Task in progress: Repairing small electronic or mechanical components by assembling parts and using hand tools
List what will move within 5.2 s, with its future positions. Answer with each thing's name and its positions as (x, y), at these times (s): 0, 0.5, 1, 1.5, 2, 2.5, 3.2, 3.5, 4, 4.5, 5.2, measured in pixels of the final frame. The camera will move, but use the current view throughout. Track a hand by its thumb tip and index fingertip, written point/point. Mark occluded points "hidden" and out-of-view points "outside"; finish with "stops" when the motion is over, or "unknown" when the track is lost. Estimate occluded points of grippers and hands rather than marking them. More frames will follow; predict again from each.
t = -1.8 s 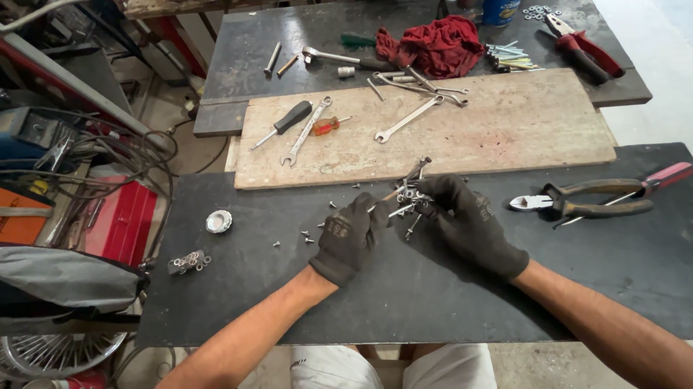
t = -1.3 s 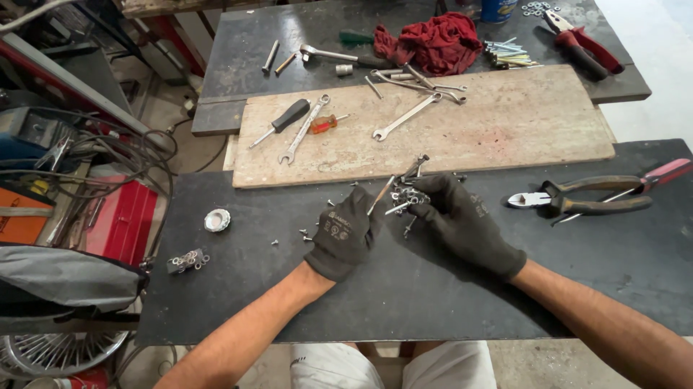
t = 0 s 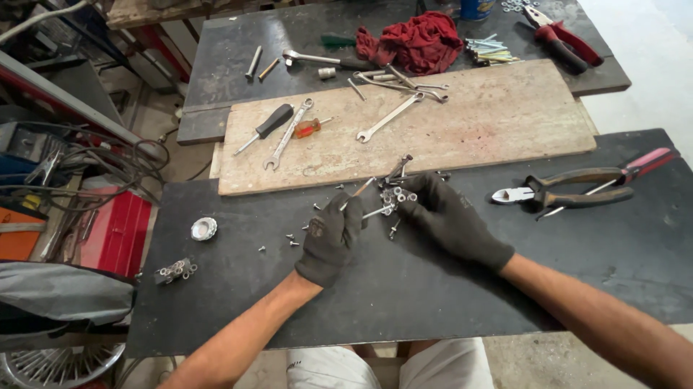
magnet covered with nuts and washers: (397, 197) (400, 185) (400, 189) (418, 169) (458, 138) (476, 128) (471, 133) stops
long rusty bolt: (360, 191) (355, 195) (361, 186) (365, 189) (333, 169) hidden hidden hidden hidden hidden hidden
long silver bolt: (377, 212) (370, 204) (363, 197) (376, 210) (353, 186) hidden hidden hidden hidden hidden hidden
left hand: (359, 204)/(353, 224) (351, 186)/(339, 217) (351, 189)/(354, 222) (367, 203)/(355, 197) (333, 186)/(325, 167) (426, 174)/(412, 165) (420, 194)/(415, 182) (420, 204)/(414, 194) (428, 187)/(424, 183) (420, 191)/(415, 189) (413, 207)/(404, 197)
right hand: (397, 201)/(402, 190) (398, 193)/(399, 179) (403, 196)/(402, 182) (428, 177)/(429, 166) (461, 143)/(471, 136) (480, 133)/(487, 129) (477, 137)/(482, 133) stops

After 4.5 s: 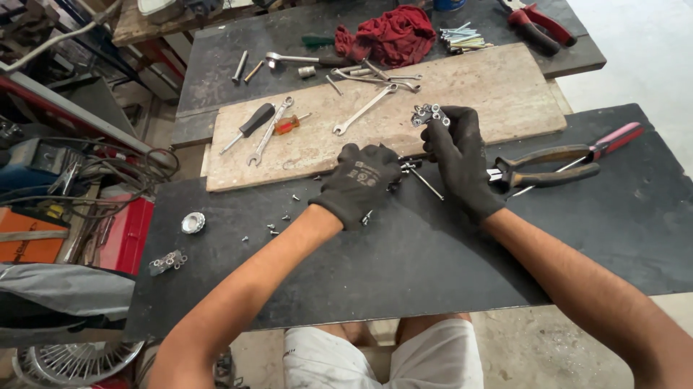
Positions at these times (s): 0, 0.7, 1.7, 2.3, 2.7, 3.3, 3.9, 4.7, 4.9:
left hand: (393, 177)/(389, 176) (386, 192)/(377, 183) (386, 197)/(380, 189) (390, 181)/(384, 179) (386, 191)/(388, 182) (417, 223)/(413, 204) (424, 287)/(423, 245) (168, 291)/(126, 276) (211, 287)/(185, 263)

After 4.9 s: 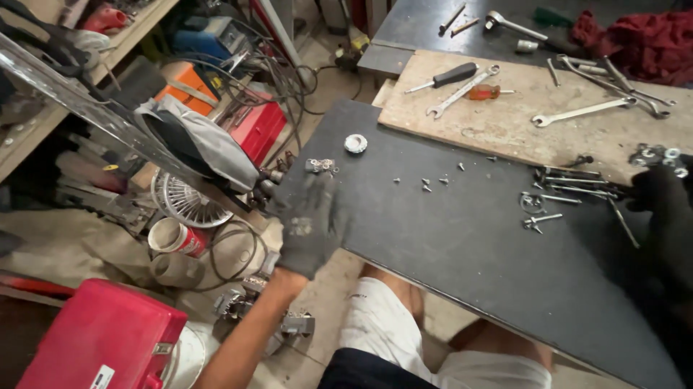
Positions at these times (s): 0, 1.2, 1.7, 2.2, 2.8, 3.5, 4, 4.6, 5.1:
magnet covered with nuts and washers: (660, 159) (554, 203) (551, 199) (553, 200) (561, 198) (559, 191) (563, 190) (570, 196) (571, 196)
left hand: (346, 209)/(336, 177) (556, 200)/(526, 189) (548, 182)/(542, 186) (545, 195)/(540, 190) (533, 177)/(534, 172) (539, 202)/(530, 202) (538, 190)/(535, 201) (532, 184)/(531, 190) (550, 186)/(545, 187)
right hand: (661, 183)/(675, 173) (551, 215)/(573, 189) (544, 214)/(538, 189) (545, 216)/(544, 186) (561, 211)/(546, 198) (540, 203)/(541, 197) (552, 196)/(532, 194) (572, 205)/(571, 193) (574, 198)/(564, 186)

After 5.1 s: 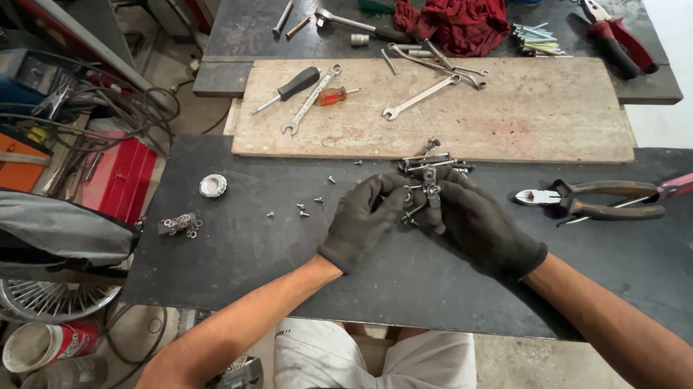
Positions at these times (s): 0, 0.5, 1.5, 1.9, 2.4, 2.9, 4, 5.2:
magnet covered with nuts and washers: (431, 186) (422, 188) (416, 185) (418, 192) (416, 197) (405, 203) (471, 149) (449, 169)
left hand: (412, 181)/(409, 181) (422, 200)/(417, 195) (402, 185)/(400, 183) (410, 193)/(399, 196) (394, 185)/(388, 198) (404, 203)/(399, 196) (402, 192)/(399, 175) (424, 185)/(419, 175)
right hand: (434, 187)/(423, 177) (430, 190)/(420, 185) (417, 199)/(410, 180) (408, 208)/(407, 188) (406, 213)/(402, 191) (404, 212)/(396, 201) (480, 158)/(468, 141) (458, 183)/(436, 155)

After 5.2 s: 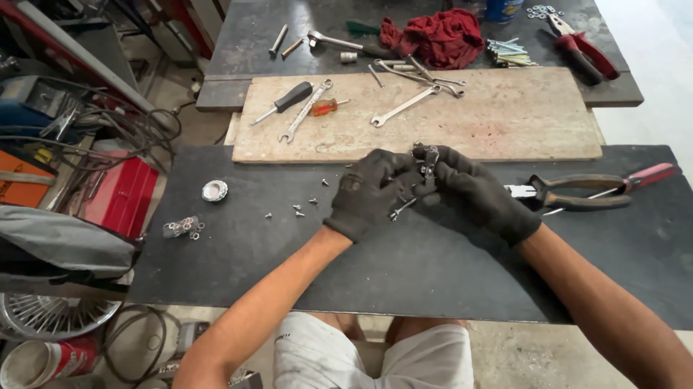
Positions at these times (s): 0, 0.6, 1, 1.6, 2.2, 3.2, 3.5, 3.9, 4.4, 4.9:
magnet covered with nuts and washers: (429, 162) (418, 170) (441, 160) (445, 160) (433, 168) (430, 163) (427, 168) (429, 163) (423, 165) (428, 162)
left hand: (408, 179)/(403, 171) (417, 188)/(409, 172) (407, 171)/(401, 161) (405, 180)/(402, 168) (415, 188)/(406, 180) (413, 169)/(412, 180) (422, 179)/(410, 173) (424, 177)/(421, 171) (418, 188)/(407, 177) (416, 173)/(410, 174)
right hand: (436, 174)/(417, 150) (425, 180)/(410, 170) (437, 159)/(427, 151) (451, 158)/(426, 148) (437, 175)/(430, 170) (427, 166)/(431, 166) (424, 173)/(424, 167) (424, 168)/(421, 164) (415, 171)/(416, 167) (420, 179)/(420, 167)

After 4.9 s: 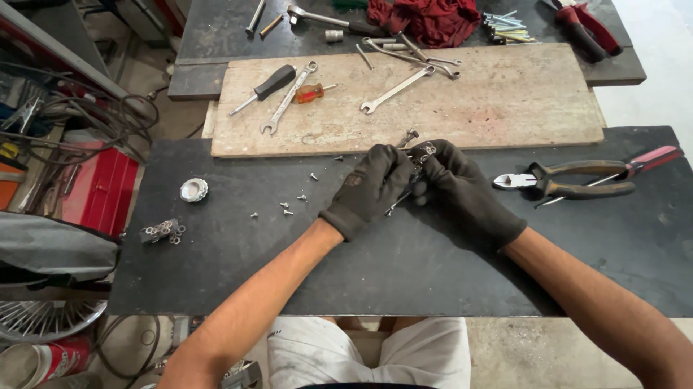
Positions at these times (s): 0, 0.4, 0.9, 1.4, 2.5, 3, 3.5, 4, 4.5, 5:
magnet covered with nuts and washers: (423, 153) (432, 157) (467, 116) (476, 113) (437, 161) (388, 238) (383, 231) (382, 233) (379, 235) (381, 227)
left hand: (411, 165)/(404, 165) (397, 159)/(388, 155) (405, 160)/(404, 156) (425, 174)/(413, 164) (400, 180)/(397, 174) (350, 259)/(348, 252) (373, 240)/(370, 220) (357, 232)/(359, 227) (355, 235)/(352, 212) (182, 237)/(175, 222)
right hand: (415, 172)/(415, 159) (441, 159)/(433, 166) (463, 113)/(457, 119) (464, 117)/(467, 108) (433, 179)/(418, 138) (383, 250)/(371, 220) (387, 252)/(371, 209) (386, 239)/(366, 219) (394, 218)/(387, 226) (388, 218)/(375, 215)

